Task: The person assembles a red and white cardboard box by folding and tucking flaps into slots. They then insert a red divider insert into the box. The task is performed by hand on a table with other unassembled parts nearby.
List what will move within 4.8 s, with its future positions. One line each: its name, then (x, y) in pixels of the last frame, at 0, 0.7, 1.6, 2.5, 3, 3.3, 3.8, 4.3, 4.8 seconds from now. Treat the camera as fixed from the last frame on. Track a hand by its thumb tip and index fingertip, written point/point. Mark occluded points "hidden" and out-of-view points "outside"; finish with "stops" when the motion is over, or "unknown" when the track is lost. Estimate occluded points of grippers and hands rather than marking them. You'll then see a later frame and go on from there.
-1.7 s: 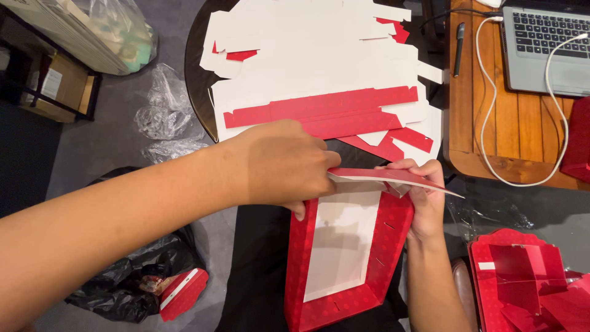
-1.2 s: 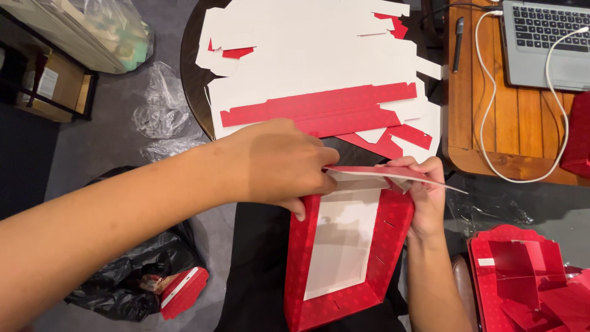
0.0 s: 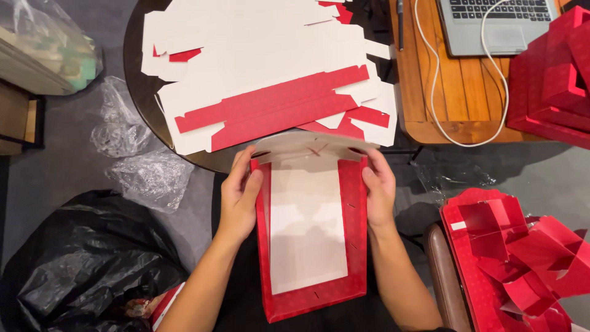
red and white cardboard box: (309, 226) (303, 217) (307, 212) (308, 219) (308, 222) (308, 221) (307, 204) (302, 159) (301, 160)
left hand: (260, 172)/(259, 149) (263, 163)/(253, 137) (261, 170)/(259, 130) (261, 167)/(273, 151) (292, 162)/(270, 151) (290, 157)/(272, 149) (277, 146)/(268, 110) (285, 92)/(263, 66) (292, 101)/(261, 65)
right hand: (365, 167)/(359, 144) (340, 161)/(340, 135) (355, 165)/(360, 129) (353, 167)/(354, 151) (349, 167)/(346, 148) (336, 161)/(347, 149) (331, 141)/(344, 128) (313, 91)/(328, 74) (312, 93)/(327, 80)

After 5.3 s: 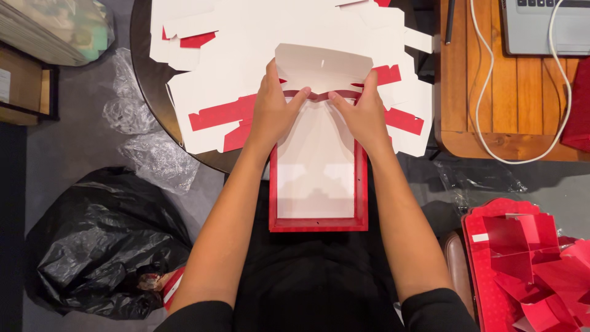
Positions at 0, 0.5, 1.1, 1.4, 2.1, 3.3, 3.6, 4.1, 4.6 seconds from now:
red and white cardboard box: (317, 160) (317, 161) (318, 161) (318, 162) (319, 159) (320, 172) stops
left hand: (311, 88)/(282, 50) (308, 93)/(285, 51) (289, 100)/(282, 91) (286, 101)/(290, 83) (290, 95)/(291, 85) (299, 99)/(301, 97) (300, 105)/(301, 101) (310, 108)/(306, 100) (307, 107)/(298, 104)
right hand: (330, 92)/(353, 72) (331, 90)/(351, 69) (344, 99)/(352, 90) (362, 103)/(355, 87) (356, 100)/(353, 92) (335, 109)/(333, 97) (337, 110)/(331, 98) (332, 105)/(334, 98) (329, 108)/(337, 101)

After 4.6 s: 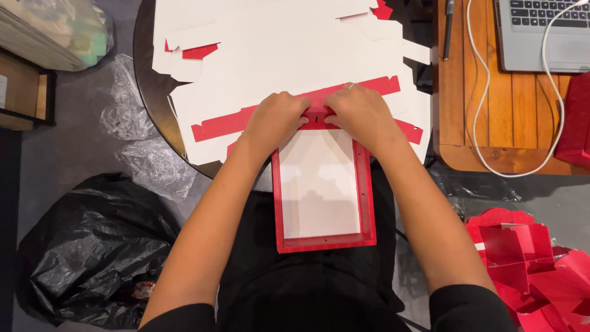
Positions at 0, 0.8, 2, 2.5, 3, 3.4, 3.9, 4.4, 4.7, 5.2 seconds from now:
red and white cardboard box: (321, 180) (320, 179) (321, 175) (320, 176) (319, 174) (318, 173) (333, 190) (354, 205) (357, 215) (347, 217)
left hand: (308, 118)/(298, 114) (300, 110)/(304, 110) (320, 118)/(312, 100) (318, 123)/(311, 103) (290, 104)/(297, 105) (280, 110)/(289, 108) (308, 130)/(313, 114) (278, 178)/(285, 137) (294, 181)/(291, 155) (292, 195)/(293, 165)
right hand: (329, 119)/(336, 112) (327, 119)/(330, 111) (315, 116)/(322, 100) (312, 121)/(318, 104) (327, 109)/(325, 104) (336, 104)/(329, 101) (352, 118)/(347, 111) (325, 207)/(323, 188) (338, 211)/(333, 181) (339, 205)/(327, 181)

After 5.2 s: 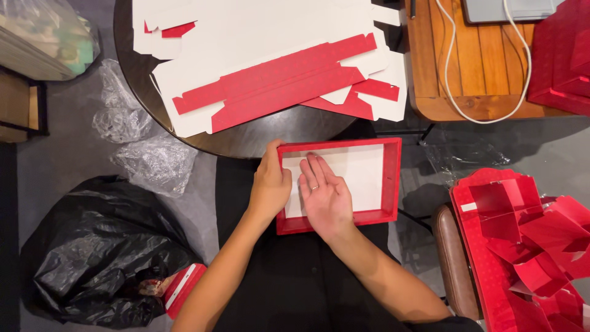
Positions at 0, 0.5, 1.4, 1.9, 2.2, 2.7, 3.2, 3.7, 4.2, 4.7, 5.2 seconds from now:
red and white cardboard box: (337, 184) (338, 181) (341, 185) (341, 189) (342, 191) (337, 194) (321, 106) (303, 168) (293, 186) (335, 165) (334, 172)
left hand: (283, 168)/(280, 138) (281, 165)/(277, 138) (282, 171)/(277, 143) (283, 168)/(279, 144) (285, 170)/(280, 145) (299, 186)/(284, 149) (283, 171)/(237, 159) (276, 174)/(265, 152) (300, 145)/(311, 120) (297, 148)/(282, 99) (306, 167)/(280, 127)
right hand: (329, 173)/(316, 153) (329, 167)/(314, 148) (311, 177)/(308, 149) (312, 176)/(307, 149) (313, 179)/(302, 159) (301, 199)/(290, 176) (337, 195)/(368, 159) (373, 164)/(354, 133) (346, 170)/(352, 143) (319, 163)/(312, 131) (311, 170)/(306, 145)

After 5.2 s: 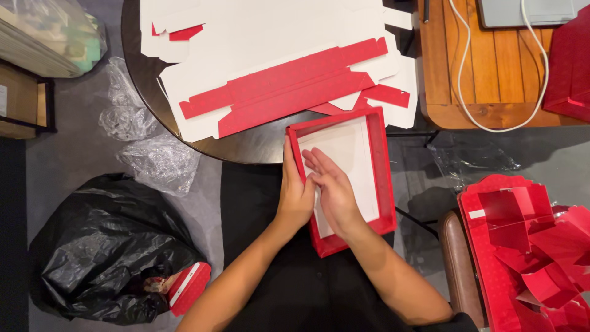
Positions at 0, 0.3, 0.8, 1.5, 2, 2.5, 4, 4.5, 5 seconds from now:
red and white cardboard box: (341, 178) (347, 162) (345, 152) (348, 106) (351, 107) (346, 110) (338, 113) (319, 153) (318, 184)
left hand: (313, 172)/(287, 131) (313, 189)/(295, 167) (294, 184)/(285, 148) (280, 122)/(271, 82) (281, 121)/(270, 87) (284, 124)/(266, 89) (283, 145)/(275, 116) (250, 173)/(240, 135) (235, 180)/(216, 138)
right hand: (317, 175)/(312, 149) (303, 188)/(303, 158) (318, 212)/(306, 193) (302, 157)/(296, 134) (291, 161)/(291, 132) (292, 162)/(292, 139) (297, 179)/(296, 159) (394, 171)/(404, 133) (411, 170)/(409, 138)

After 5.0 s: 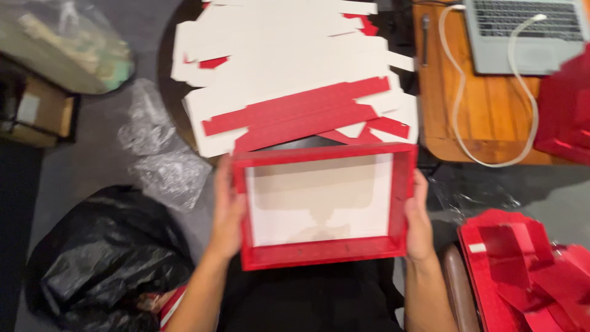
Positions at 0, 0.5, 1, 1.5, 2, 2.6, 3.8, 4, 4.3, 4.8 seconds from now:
red and white cardboard box: (321, 205) (320, 207) (295, 189) (302, 216) (308, 230) (327, 229) (330, 200) (316, 182) (300, 196) (334, 231)
left hand: (243, 195)/(229, 156) (233, 185)/(227, 149) (206, 178)/(216, 153) (167, 236)/(198, 172) (206, 248)/(218, 191) (233, 247)/(223, 190) (204, 178)/(235, 151) (213, 218)/(215, 171) (212, 199)/(210, 170) (265, 226)/(250, 171)
right hand: (410, 198)/(409, 167) (423, 208)/(408, 166) (383, 246)/(414, 188) (381, 254)/(410, 194) (390, 267)/(420, 235) (424, 259)/(446, 230) (394, 211)/(398, 178) (406, 205)/(398, 176) (384, 220)/(394, 187) (431, 208)/(430, 175)

